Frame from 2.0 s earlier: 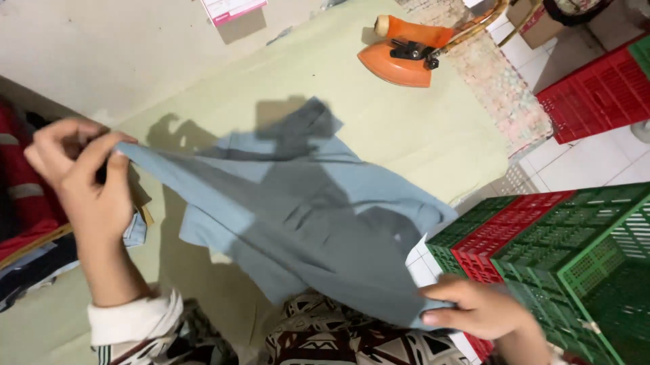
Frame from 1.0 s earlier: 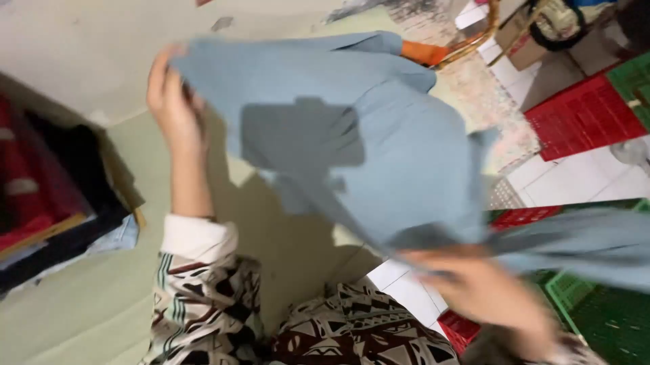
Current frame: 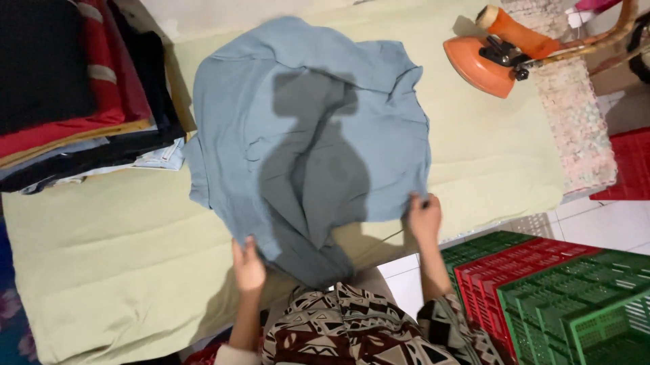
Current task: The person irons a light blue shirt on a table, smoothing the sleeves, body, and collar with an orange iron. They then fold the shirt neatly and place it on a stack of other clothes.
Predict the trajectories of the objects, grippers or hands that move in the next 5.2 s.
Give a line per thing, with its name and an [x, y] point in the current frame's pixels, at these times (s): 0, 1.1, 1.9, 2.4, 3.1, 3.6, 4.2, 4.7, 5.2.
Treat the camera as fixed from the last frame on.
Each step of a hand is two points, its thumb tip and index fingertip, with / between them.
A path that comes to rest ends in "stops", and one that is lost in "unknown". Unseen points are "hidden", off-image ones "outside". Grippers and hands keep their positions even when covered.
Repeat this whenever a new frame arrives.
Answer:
light blue shirt: [310, 147] [329, 155] [339, 130] [340, 127] [336, 138] [333, 149] [336, 145] stops
left hand: [253, 244]/[243, 233] [256, 185]/[241, 168] [276, 56]/[240, 31] [260, 43]/[238, 36] [258, 143]/[243, 128] [270, 166]/[246, 150] stops
right hand: [421, 195]/[430, 194] [421, 131]/[428, 108] [386, 56]/[384, 47] [398, 28]/[405, 24] [476, 107]/[473, 95] [445, 133]/[456, 128] [458, 96]/[456, 87] [445, 138]/[446, 118] [461, 180]/[456, 161]

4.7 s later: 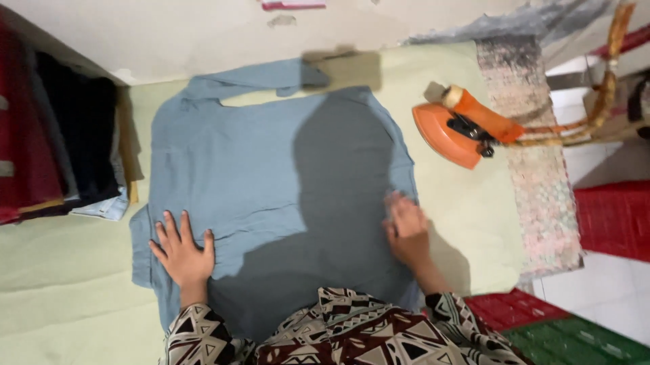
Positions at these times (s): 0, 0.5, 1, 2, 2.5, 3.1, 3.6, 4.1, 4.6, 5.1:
light blue shirt: [284, 203] [284, 203] [291, 204] [266, 213] [261, 215] [279, 210] [274, 214] [268, 220] [276, 219] [269, 217]
orange steam iron: [454, 132] [454, 132] [457, 132] [276, 229] [294, 207] [474, 196] [358, 266] [317, 275] [488, 254] [377, 223]
left hand: [210, 233]/[185, 213] [208, 233]/[185, 214] [173, 289]/[151, 293] [128, 239]/[129, 241] [128, 237]/[130, 240] [122, 242]/[123, 247] [170, 302]/[164, 312] [156, 314]/[158, 315] [156, 314]/[155, 324] [155, 310]/[158, 305]
right hand: [395, 214]/[398, 195] [409, 258]/[405, 238] [457, 129]/[475, 97] [248, 229]/[271, 217] [275, 204]/[298, 196] [471, 188]/[492, 183] [350, 267]/[367, 282] [311, 287]/[330, 283] [490, 241]/[513, 254] [368, 212]/[391, 210]

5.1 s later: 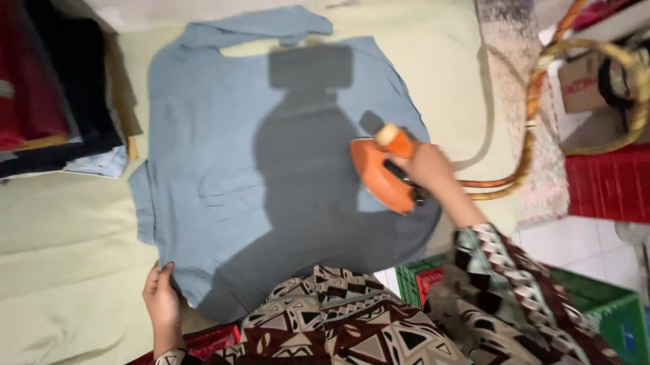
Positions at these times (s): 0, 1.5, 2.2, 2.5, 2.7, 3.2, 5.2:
orange steam iron: [389, 173] [236, 102] [433, 60] [429, 73] [336, 102] [186, 143] [335, 273]
left hand: [171, 266]/[174, 261] [133, 186]/[141, 192] [134, 188]/[143, 189] [132, 190]/[139, 189] [131, 189]/[141, 189] [107, 225]/[112, 222] outside
right hand: [387, 153]/[407, 154] [229, 89]/[244, 79] [432, 45]/[454, 41] [434, 47]/[453, 64] [333, 75]/[354, 89] [164, 132]/[189, 117] [334, 272]/[348, 272]

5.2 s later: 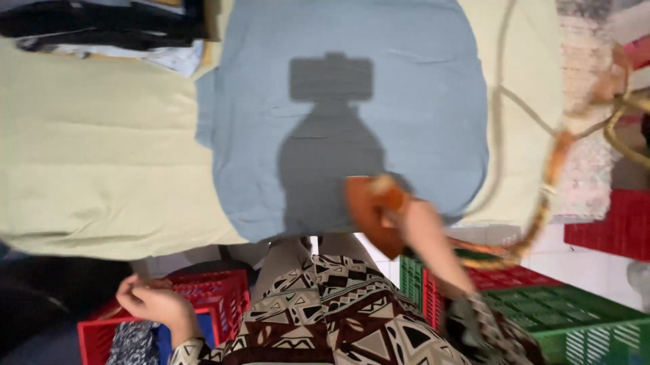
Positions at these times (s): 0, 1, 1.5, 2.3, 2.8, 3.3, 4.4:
orange steam iron: [378, 213] [549, 161] [549, 161] [549, 161] [552, 148] [365, 134] [541, 141]
left hand: [139, 288]/[137, 281] [237, 212]/[229, 216] [214, 219]/[219, 224] [224, 204]/[211, 200] [213, 137]/[208, 159] [201, 140]/[201, 153] [203, 103]/[183, 109]
right hand: [383, 205]/[392, 213] [483, 208]/[481, 214] [450, 225]/[451, 234] [518, 202]/[549, 190] [551, 149]/[556, 134] [353, 123]/[378, 122] [542, 125]/[557, 131]

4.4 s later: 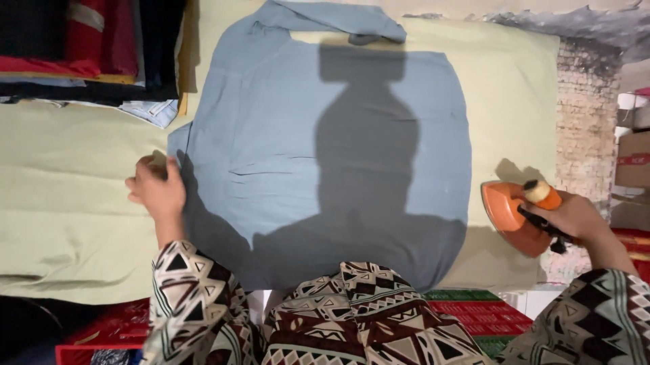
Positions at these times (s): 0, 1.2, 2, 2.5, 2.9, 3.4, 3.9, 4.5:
light blue shirt: [330, 162] [326, 168] [333, 153] [328, 154] [334, 142] [331, 138] [332, 139] [329, 134]
orange steam iron: [520, 216] [485, 185] [519, 195] stops
left hand: [170, 159]/[153, 162] [167, 142]/[167, 159] [256, 285]/[259, 278] [191, 323]/[191, 317] [195, 164]/[145, 126] [307, 197]/[313, 183] [242, 178]/[219, 168] [234, 141]/[218, 131]
right hand: [518, 206]/[536, 210] [482, 185]/[497, 160] [422, 280]/[437, 283] [433, 287]/[435, 289] [455, 216]/[447, 218] [422, 200]/[421, 186] [422, 194]/[422, 190] [430, 180]/[441, 174]

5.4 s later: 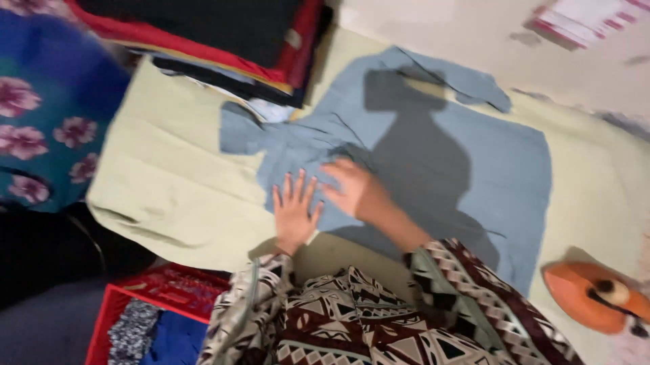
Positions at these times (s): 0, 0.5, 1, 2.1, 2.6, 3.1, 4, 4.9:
orange steam iron: [591, 295] [591, 295] [591, 295] [591, 295] [591, 295] [580, 293] [436, 249] [414, 225]
left hand: [321, 204]/[314, 179] [314, 213]/[311, 189] [323, 173]/[317, 157] [321, 217]/[325, 205] [378, 184]/[378, 178] [384, 177]/[385, 173] [312, 194]/[307, 187] [275, 200]/[278, 194]
right hand: [326, 192]/[324, 169] [245, 138]/[245, 123] outside [508, 283]/[517, 271] [425, 206]/[427, 204] [586, 292]/[623, 268] [451, 252]/[472, 245] [413, 207]/[432, 214]

